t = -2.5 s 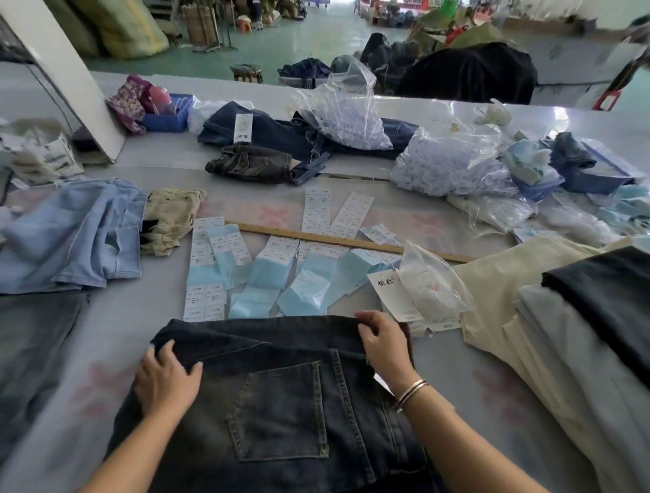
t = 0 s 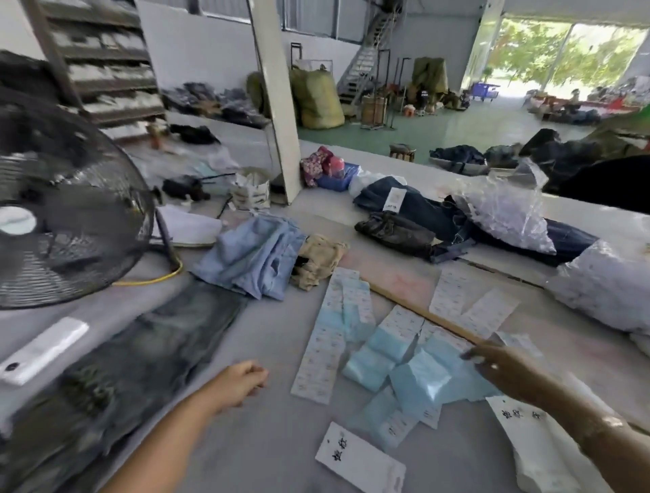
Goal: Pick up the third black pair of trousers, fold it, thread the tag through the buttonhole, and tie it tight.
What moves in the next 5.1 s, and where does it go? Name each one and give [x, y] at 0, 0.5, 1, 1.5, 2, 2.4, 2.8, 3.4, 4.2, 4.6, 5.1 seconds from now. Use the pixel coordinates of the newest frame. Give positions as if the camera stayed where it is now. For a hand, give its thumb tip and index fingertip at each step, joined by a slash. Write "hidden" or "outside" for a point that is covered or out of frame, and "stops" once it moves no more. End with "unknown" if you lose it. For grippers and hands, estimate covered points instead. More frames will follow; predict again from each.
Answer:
faded black jeans with leopard trim: [122, 381] [142, 347] [141, 327] [194, 278] [312, 376] [343, 459] [333, 465] stops

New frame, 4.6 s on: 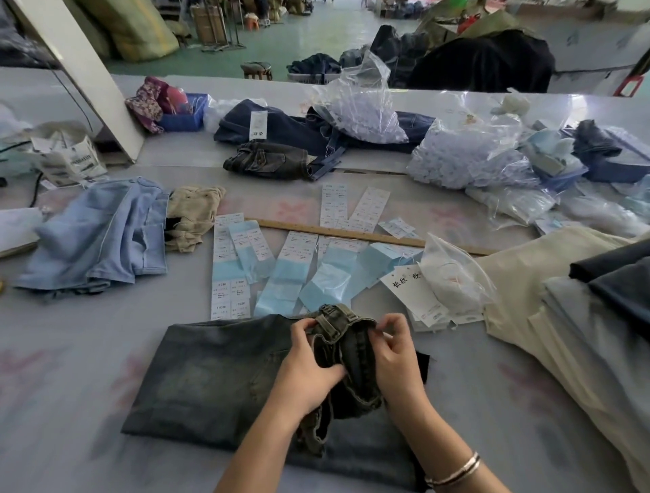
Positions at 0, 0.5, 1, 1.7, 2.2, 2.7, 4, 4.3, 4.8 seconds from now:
faded black jeans with leopard trim: [269, 388] [269, 391] [269, 394] [280, 393] [279, 373] stops
white paper hang tag: hidden hidden hidden hidden [406, 285] [411, 290] [289, 317] stops
left hand: [347, 362]/[319, 320] [339, 358]/[326, 325] [304, 355]/[305, 322] [379, 373]/[376, 344] [365, 383]/[357, 340] [365, 382]/[358, 339] [292, 289]/[293, 267] [291, 285]/[293, 265] [293, 287]/[293, 270]
right hand: [371, 334]/[372, 332] [351, 352]/[356, 363] [350, 355]/[352, 367] [433, 338]/[425, 334] [413, 297]/[414, 299] [407, 289]/[415, 300] [308, 256]/[306, 260] [310, 262]/[305, 262] [305, 255]/[303, 260]

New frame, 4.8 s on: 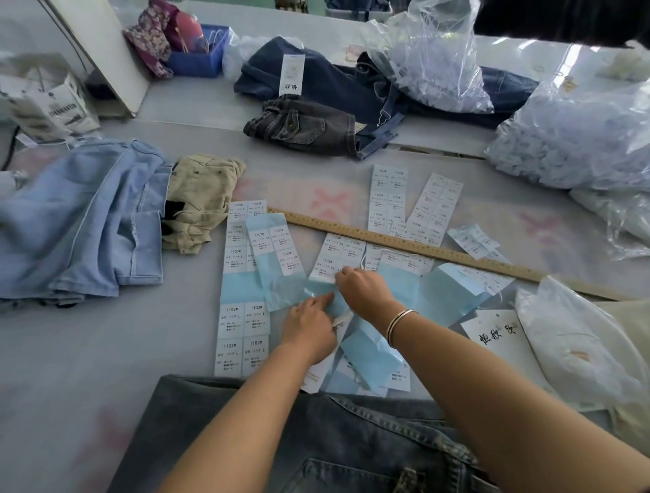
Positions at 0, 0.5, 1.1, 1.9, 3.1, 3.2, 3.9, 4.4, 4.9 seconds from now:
white paper hang tag: [323, 361] [323, 357] [384, 390] [449, 442] [495, 460] [501, 462] [566, 420] [542, 402] [544, 402]
small white size sticker: [346, 272] [372, 234] [398, 380] [457, 442] [502, 458] [507, 458] hidden hidden hidden
left hand: [329, 322]/[329, 293] [329, 318]/[330, 298] [372, 342]/[406, 339] [453, 418]/[487, 424] [507, 431]/[521, 432] [508, 430]/[534, 439] [612, 394]/[580, 387] [555, 377]/[557, 348] [566, 384]/[561, 356]
right hand: [348, 276]/[343, 279] [387, 226]/[382, 231] [436, 416]/[422, 406] [621, 346]/[611, 331] [594, 337]/[587, 341] [590, 335]/[591, 346] outside [603, 338]/[591, 347] [569, 330]/[566, 337]

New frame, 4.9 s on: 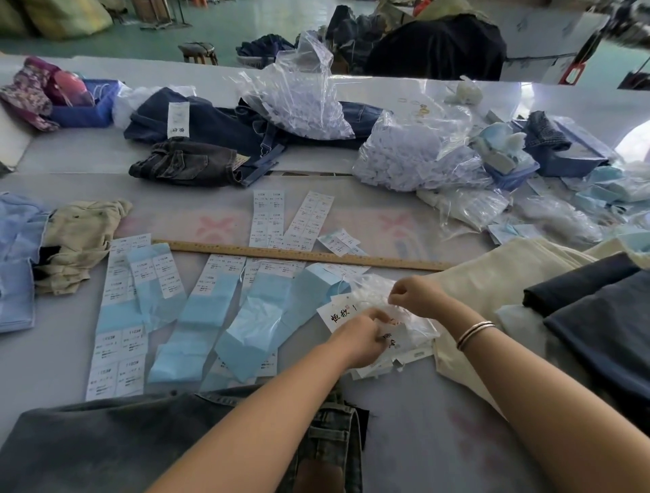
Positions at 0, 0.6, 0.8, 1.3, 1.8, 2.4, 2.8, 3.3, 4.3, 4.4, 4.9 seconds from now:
white paper hang tag: [378, 358] [384, 360] [382, 362] [384, 364] [383, 357] [384, 360] [327, 378] [290, 460] outside outside outside
small white size sticker: hidden hidden hidden hidden hidden hidden [328, 372] [293, 452] [245, 491] [246, 490] outside
white tag string: hidden hidden hidden hidden [399, 289] [415, 238] [355, 331] [341, 362] [309, 434] [312, 425] [304, 471]
left hand: [386, 338]/[387, 319] [383, 352]/[370, 361] [382, 351]/[367, 358] [381, 353]/[375, 349] [387, 342]/[380, 343] [387, 344]/[388, 334] [319, 338]/[353, 333] [320, 410]/[331, 422] [272, 427]/[277, 449] [272, 431]/[278, 448] [263, 434]/[273, 458]
right hand: [390, 298]/[391, 303] [388, 282]/[389, 296] [380, 295]/[389, 307] [382, 299]/[392, 308] [390, 287]/[392, 291] [434, 215]/[427, 218] [350, 337]/[342, 349] [309, 404]/[300, 420] [317, 390]/[318, 398] [319, 385]/[313, 389] [278, 437]/[270, 442]

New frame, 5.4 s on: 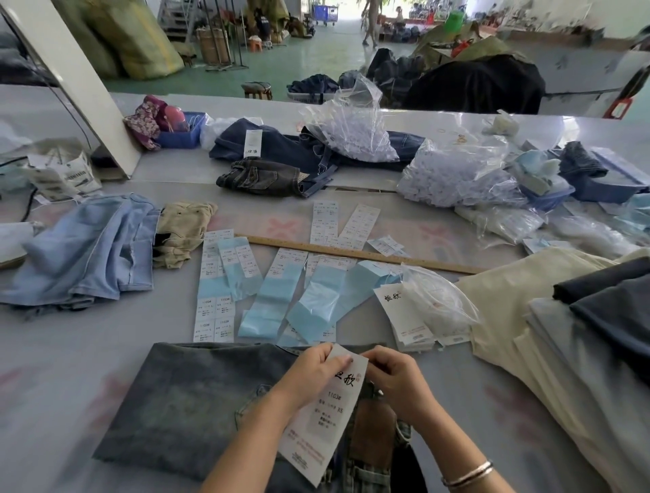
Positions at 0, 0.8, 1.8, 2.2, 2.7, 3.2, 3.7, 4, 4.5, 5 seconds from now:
white paper hang tag: [325, 412] [339, 413] [374, 419] [380, 423] [372, 430] [363, 437] stops
white tag string: [367, 366] [363, 390] [401, 369] [408, 364] [387, 388] [393, 370] stops
left hand: [349, 353]/[349, 364] [357, 359]/[352, 361] [392, 363]/[387, 369] [399, 351]/[401, 354] [382, 372]/[378, 368] [368, 375]/[374, 376] [370, 379]/[380, 382] [369, 384]/[378, 384] [374, 391]/[377, 389] [374, 380]/[372, 384]
right hand: [353, 363]/[350, 366] [354, 372]/[348, 377] [407, 376]/[402, 362] [407, 365]/[401, 371] [387, 395]/[381, 412] [377, 388]/[379, 411] [372, 391]/[371, 413] [371, 392]/[373, 414] [376, 402]/[373, 413] [374, 392]/[377, 412]

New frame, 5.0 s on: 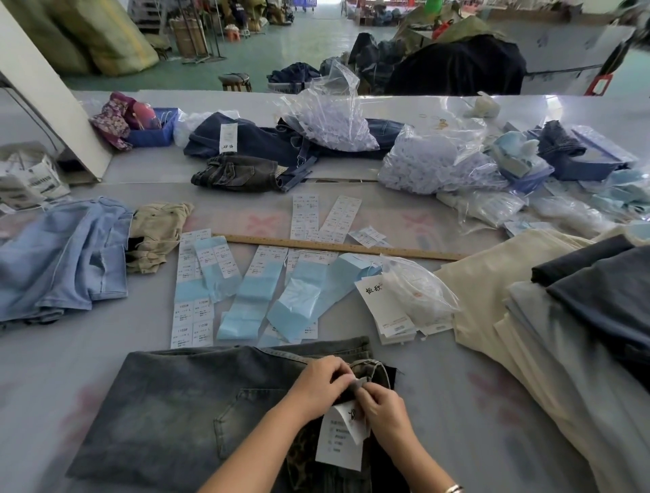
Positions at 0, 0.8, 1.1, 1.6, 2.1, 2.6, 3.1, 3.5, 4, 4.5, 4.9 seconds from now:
white paper hang tag: [342, 435] [359, 419] [365, 426] [358, 431] [356, 430] [357, 429] [359, 430] stops
left hand: [354, 376]/[352, 380] [370, 345]/[374, 354] [371, 354]/[375, 359] [375, 360]/[376, 364] stops
right hand: [355, 388]/[357, 408] [390, 369]/[380, 349] [387, 356]/[377, 349] [383, 359]/[379, 350] [383, 356]/[380, 347] [383, 356]/[381, 345] [383, 358]/[381, 349] stops

